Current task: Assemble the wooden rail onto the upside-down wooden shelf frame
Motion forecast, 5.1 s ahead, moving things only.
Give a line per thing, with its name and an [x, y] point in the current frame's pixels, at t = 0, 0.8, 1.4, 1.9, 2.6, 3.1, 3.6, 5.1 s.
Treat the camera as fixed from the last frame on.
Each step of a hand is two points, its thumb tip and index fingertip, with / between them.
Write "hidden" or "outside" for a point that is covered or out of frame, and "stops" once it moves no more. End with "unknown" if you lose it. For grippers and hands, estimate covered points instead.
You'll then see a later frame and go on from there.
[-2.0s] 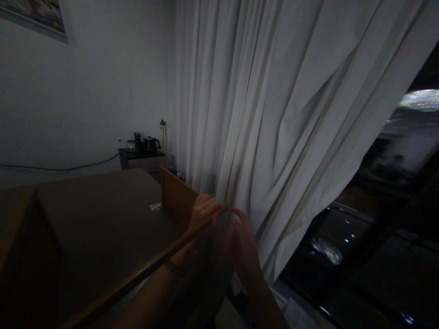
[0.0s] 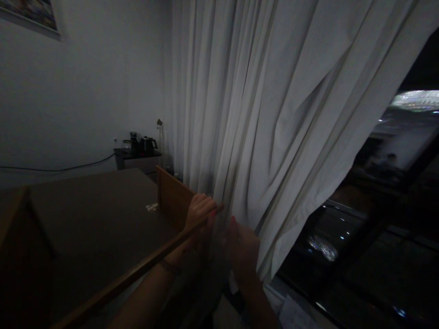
right hand: [231, 222]/[225, 239] [236, 216]/[231, 239] [231, 218]/[239, 242] [233, 217]/[241, 238] [228, 216]/[229, 236] [226, 225]/[217, 219] [231, 226]/[226, 217] [232, 229]/[230, 226]

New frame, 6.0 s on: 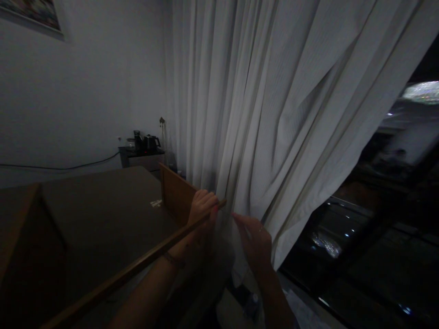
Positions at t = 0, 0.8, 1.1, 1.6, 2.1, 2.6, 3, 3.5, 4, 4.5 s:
right hand: [238, 223]/[232, 217] [235, 220]/[232, 210] [235, 224]/[230, 217] [233, 224]/[227, 219] [234, 225]/[232, 212] [237, 222]/[231, 215] [236, 222]/[234, 211] [233, 229]/[230, 226] [237, 221]/[239, 211] [241, 223]/[236, 211]

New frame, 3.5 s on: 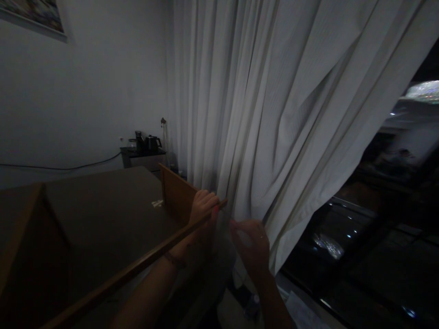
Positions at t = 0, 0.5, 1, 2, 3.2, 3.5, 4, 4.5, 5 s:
right hand: [234, 229]/[231, 226] [237, 222]/[240, 211] [241, 223]/[236, 211] [238, 219]/[234, 218] [236, 228]/[236, 215] [240, 223]/[235, 216] [239, 221]/[235, 213] [238, 220]/[235, 213] [239, 215]/[246, 203]

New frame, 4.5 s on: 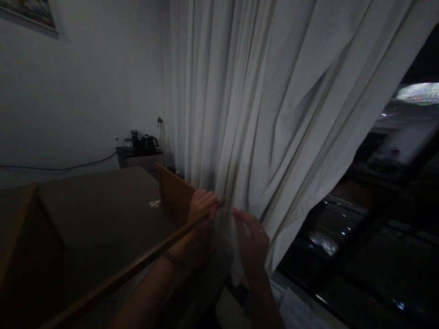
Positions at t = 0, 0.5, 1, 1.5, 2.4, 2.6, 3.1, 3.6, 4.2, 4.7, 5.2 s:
left hand: [217, 203]/[215, 210] [217, 203]/[215, 211] [217, 203]/[215, 211] [217, 204]/[216, 211] [217, 203]/[216, 211] [217, 203]/[215, 211] [217, 203]/[216, 211] [218, 204]/[223, 202] stops
right hand: [236, 219]/[232, 212] [237, 214]/[243, 201] [239, 224]/[233, 219] [235, 222]/[232, 210] [235, 215]/[233, 206] [233, 216]/[226, 214] [228, 223]/[225, 217] [236, 212]/[233, 206] [235, 215]/[229, 209] [227, 229]/[224, 214] [239, 209]/[234, 201]

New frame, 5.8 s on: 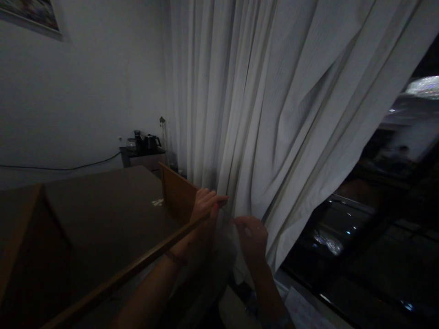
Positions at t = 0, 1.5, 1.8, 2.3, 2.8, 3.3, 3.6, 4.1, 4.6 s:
right hand: [235, 220]/[233, 225] [243, 207]/[240, 203] [238, 215]/[233, 216] [234, 215]/[223, 233] [228, 228]/[229, 215] [239, 207]/[229, 217] [238, 214]/[235, 211] [235, 211]/[226, 233] [231, 220]/[229, 216]

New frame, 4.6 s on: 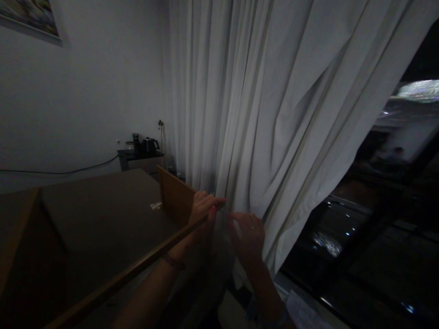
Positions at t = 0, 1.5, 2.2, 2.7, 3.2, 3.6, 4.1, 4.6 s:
right hand: [229, 223]/[226, 219] [232, 217]/[229, 233] [234, 212]/[234, 235] [232, 217]/[240, 237] [232, 217]/[241, 234] [232, 213]/[228, 227] [231, 220]/[224, 215] [232, 218]/[223, 225]

